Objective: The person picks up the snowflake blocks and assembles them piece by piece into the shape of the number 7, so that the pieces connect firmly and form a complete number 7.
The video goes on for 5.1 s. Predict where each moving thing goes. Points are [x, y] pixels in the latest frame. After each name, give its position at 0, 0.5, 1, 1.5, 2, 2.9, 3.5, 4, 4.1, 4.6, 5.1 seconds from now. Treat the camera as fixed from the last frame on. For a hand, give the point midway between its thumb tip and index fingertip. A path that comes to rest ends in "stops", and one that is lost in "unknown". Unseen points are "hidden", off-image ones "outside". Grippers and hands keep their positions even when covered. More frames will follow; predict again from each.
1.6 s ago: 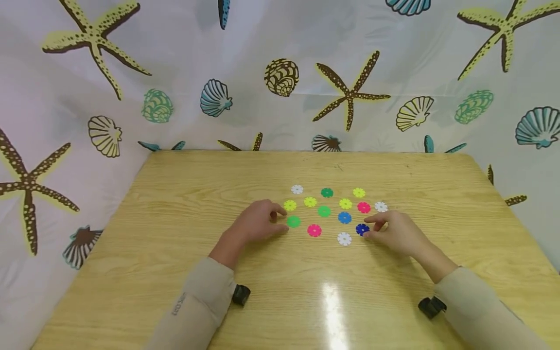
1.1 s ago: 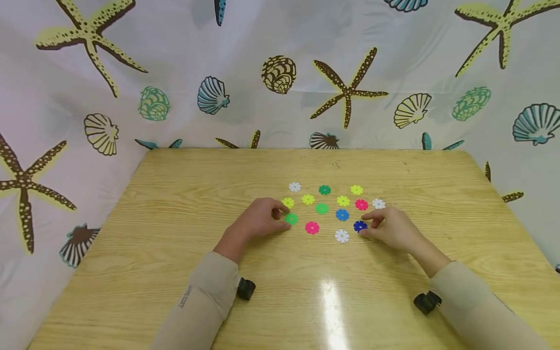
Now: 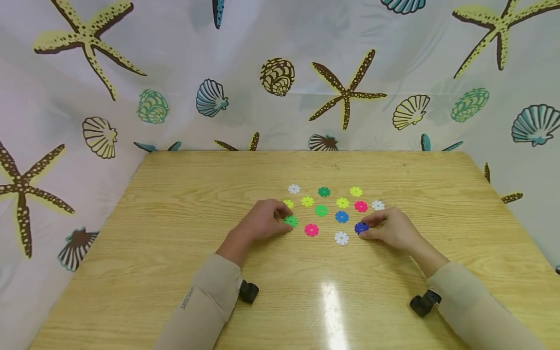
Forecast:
light green snowflake block: [291, 222] [292, 222] [294, 223] [295, 217] [301, 213] [312, 214] [312, 217] [316, 218] [316, 219] [311, 215] [308, 221]
dark blue snowflake block: [361, 228] [361, 228] [360, 224] [357, 216] [347, 212] [328, 217] [325, 220] [324, 218] [324, 218] [325, 217] [320, 218]
left hand: [277, 217] [277, 217] [279, 216] [280, 211] [285, 206] [292, 205] [293, 208] [296, 209] [296, 209] [306, 206] [311, 209]
right hand: [338, 223] [340, 219] [340, 217] [338, 210] [329, 206] [312, 211] [308, 215] [308, 217] [308, 217] [309, 211] [307, 211]

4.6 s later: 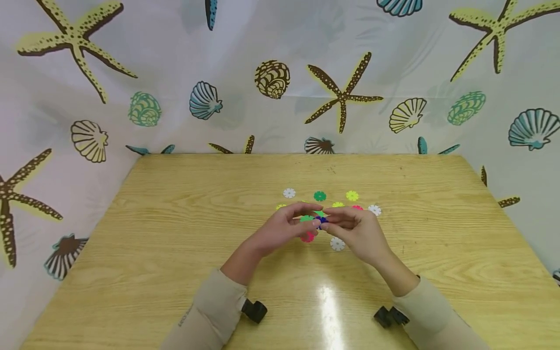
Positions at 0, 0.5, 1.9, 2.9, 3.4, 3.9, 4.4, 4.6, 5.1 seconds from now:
light green snowflake block: [306, 220] [303, 226] [288, 218] [288, 219] [288, 219] [288, 219] [289, 219] [291, 221] [293, 223]
dark blue snowflake block: [321, 222] [316, 223] [300, 216] [300, 216] [300, 217] [299, 217] [300, 217] [302, 218] [305, 220]
white snowflake block: [337, 244] [337, 244] [337, 244] [339, 242] [337, 241] [336, 234] [332, 227] [330, 228] [324, 230]
right hand: [304, 216] [302, 216] [316, 227] [317, 236] [317, 234] [315, 227] [313, 220] [311, 221] [307, 222]

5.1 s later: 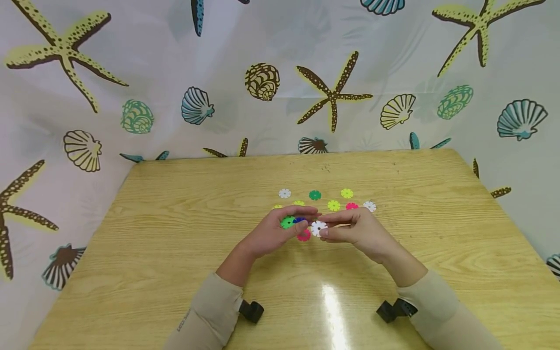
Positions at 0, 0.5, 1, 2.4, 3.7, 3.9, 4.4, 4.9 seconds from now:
white snowflake block: [318, 228] [318, 231] [319, 234] [314, 226] [307, 223] stops
right hand: [302, 221] [301, 222] [300, 224] [305, 211] [313, 213] stops

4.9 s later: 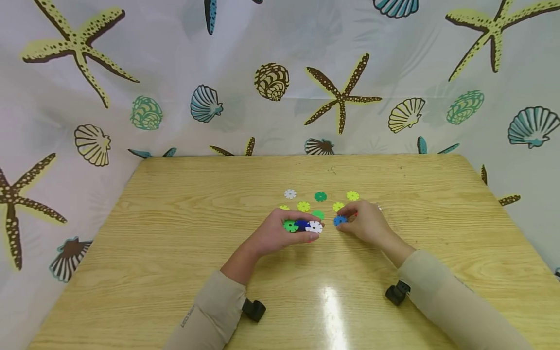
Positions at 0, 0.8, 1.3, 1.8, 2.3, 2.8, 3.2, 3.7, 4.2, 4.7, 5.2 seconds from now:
light blue snowflake block: [340, 221] [345, 216] [347, 213] [344, 217] [341, 218] [334, 222] [331, 223] [328, 227] [326, 227] [326, 225] [329, 220]
right hand: [318, 216] [323, 210] [327, 208] [324, 212] [321, 213] [314, 216] [313, 218] [311, 222] [309, 222] [310, 222] [311, 218]

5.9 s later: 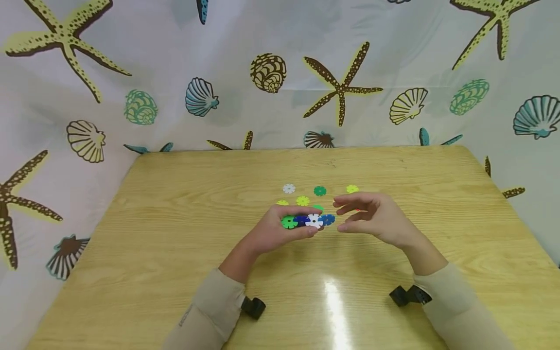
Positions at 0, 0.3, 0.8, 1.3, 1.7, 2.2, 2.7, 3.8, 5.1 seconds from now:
white snowflake block: [376, 202] [376, 202] [376, 202] [376, 202] [375, 203] [376, 203] [377, 202] [375, 198] [354, 202]
right hand: [317, 210] [325, 204] [339, 193] [347, 196] [347, 198] [349, 200] [349, 200] [348, 194] [335, 197]

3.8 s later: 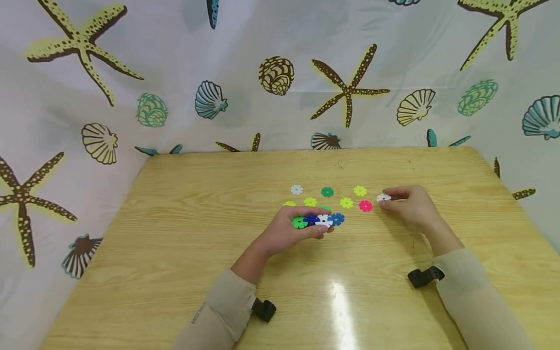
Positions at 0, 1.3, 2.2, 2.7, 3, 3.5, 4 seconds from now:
white snowflake block: [383, 198] [364, 203] [349, 214] [346, 215] [343, 216] [342, 214] [343, 211]
right hand: [355, 195] [343, 198] [330, 207] [328, 209] [325, 210] [323, 208] [325, 204]

